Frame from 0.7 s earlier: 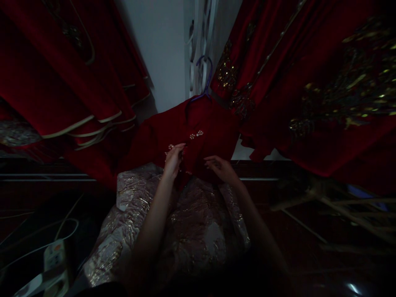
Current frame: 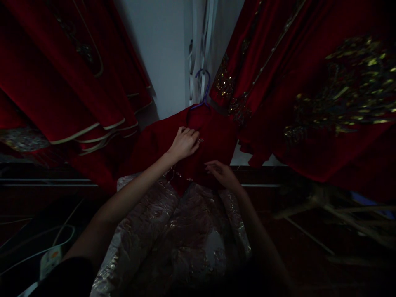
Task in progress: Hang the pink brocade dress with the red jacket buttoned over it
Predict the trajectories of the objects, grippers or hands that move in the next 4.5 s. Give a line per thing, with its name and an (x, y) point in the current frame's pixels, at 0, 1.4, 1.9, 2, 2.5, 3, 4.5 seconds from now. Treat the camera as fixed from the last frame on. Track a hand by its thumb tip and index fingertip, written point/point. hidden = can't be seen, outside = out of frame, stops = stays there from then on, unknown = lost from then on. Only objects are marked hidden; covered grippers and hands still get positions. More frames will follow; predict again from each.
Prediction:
red jacket with jeweled buttons: (201, 147) (191, 127) (186, 128) (184, 129) (167, 146) (151, 169) (151, 169)
pink brocade dress: (179, 231) (184, 217) (183, 220) (182, 221) (181, 223) (185, 222) (187, 226)
purple hanger: (203, 102) (203, 102) (203, 102) (203, 102) (200, 111) stops
right hand: (208, 167)/(205, 165) (218, 131)/(220, 128) (220, 122)/(221, 128) (221, 128)/(222, 126) (233, 134)/(241, 145) (237, 132)/(236, 133) (258, 151)/(256, 155)

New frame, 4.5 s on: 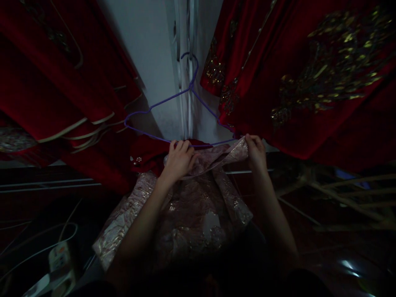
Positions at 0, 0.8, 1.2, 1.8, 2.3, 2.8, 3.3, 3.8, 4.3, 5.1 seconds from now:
red jacket with jeweled buttons: (148, 157) (148, 157) (148, 157) (148, 157) (148, 157) (148, 157) (142, 161) (146, 153) (155, 138) (166, 133)
pink brocade dress: (184, 208) (181, 210) (180, 209) (178, 212) (179, 207) (173, 210) (176, 206) (174, 205) (171, 205) (171, 211)
left hand: (199, 155)/(196, 154) (194, 156)/(191, 157) (203, 156)/(198, 156) (181, 135)/(179, 139) (132, 125)/(135, 130) (146, 107)/(146, 113) (148, 130)/(149, 133) unknown
right hand: (248, 136)/(246, 140) (247, 135)/(246, 139) (241, 121)/(240, 124) (224, 113)/(224, 118) (226, 113)/(227, 117) (222, 114)/(223, 120) (224, 114)/(225, 119) (223, 114)/(225, 120) (218, 116)/(221, 122) unknown

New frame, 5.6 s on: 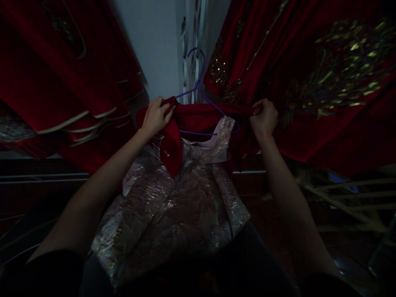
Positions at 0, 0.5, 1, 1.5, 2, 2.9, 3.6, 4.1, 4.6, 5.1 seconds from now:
red jacket with jeweled buttons: (186, 122) (189, 125) (189, 128) (187, 132) (186, 131) (187, 132) (189, 139) (188, 140) (187, 141) (186, 137)
left hand: (175, 110)/(171, 112) (178, 121)/(174, 120) (187, 141)/(188, 135) (186, 137)/(184, 134) (188, 141)/(189, 137) (192, 140)/(192, 140) (200, 171)/(198, 162) (188, 162)/(188, 163) (170, 151)/(168, 148) (175, 152)/(173, 146)
right hand: (254, 113)/(251, 109) (210, 127)/(214, 131) (191, 134)/(193, 137) (194, 138)/(194, 134) (194, 136)/(192, 133) (194, 141)/(195, 132) (214, 152)/(212, 146) (191, 166)/(194, 160) (190, 175)/(193, 163) (178, 151)/(182, 150)

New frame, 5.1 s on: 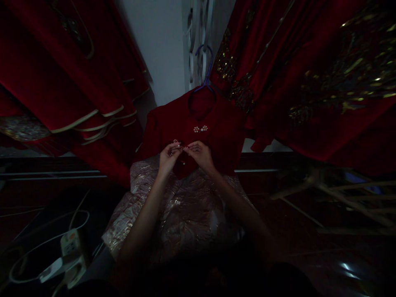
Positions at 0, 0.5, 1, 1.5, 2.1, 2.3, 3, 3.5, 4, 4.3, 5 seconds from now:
left hand: (182, 150)/(180, 144) (179, 147)/(178, 143) (179, 148)/(179, 145) (185, 168)/(186, 163) (186, 169)/(185, 162) (187, 169)/(186, 162) (186, 166)/(183, 163) (186, 166)/(185, 163) (186, 167)/(186, 164) (184, 167)/(185, 164) (188, 167)/(187, 165)
right hand: (185, 149)/(189, 148) (183, 144)/(186, 144) (184, 144)/(184, 143) (203, 156)/(202, 155) (200, 165)/(200, 162) (198, 166)/(200, 167) (187, 164)/(188, 164) (187, 163)/(189, 162) (188, 164)/(190, 162) (188, 163)/(190, 162) (201, 168)/(198, 164)

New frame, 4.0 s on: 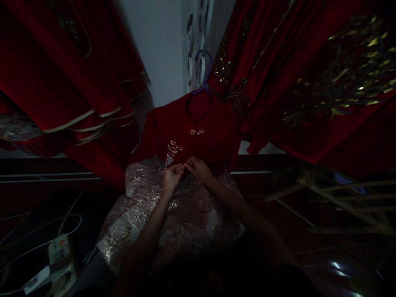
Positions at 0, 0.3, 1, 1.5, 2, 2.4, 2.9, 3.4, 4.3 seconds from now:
right hand: (186, 166)/(188, 164) (186, 165)/(187, 164) (199, 170)/(196, 166) (191, 176)/(189, 164) (192, 177)/(190, 166) (192, 177)/(190, 166) stops

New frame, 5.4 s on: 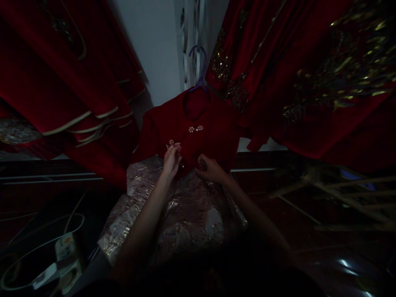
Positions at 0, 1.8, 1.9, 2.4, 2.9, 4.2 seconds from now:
red jacket with jeweled buttons: (190, 136) (193, 116) (189, 114) (186, 116) (155, 144) (147, 147)
pink brocade dress: (181, 214) (181, 214) (177, 204) (183, 202) stops
purple hanger: (200, 83) (200, 83) (200, 83) (200, 83) (201, 89) (203, 91)
right hand: (199, 172)/(198, 166) (188, 118)/(204, 112) (206, 115)/(214, 114) (234, 120)/(232, 121) (240, 113)/(238, 111) (239, 106)/(237, 112)

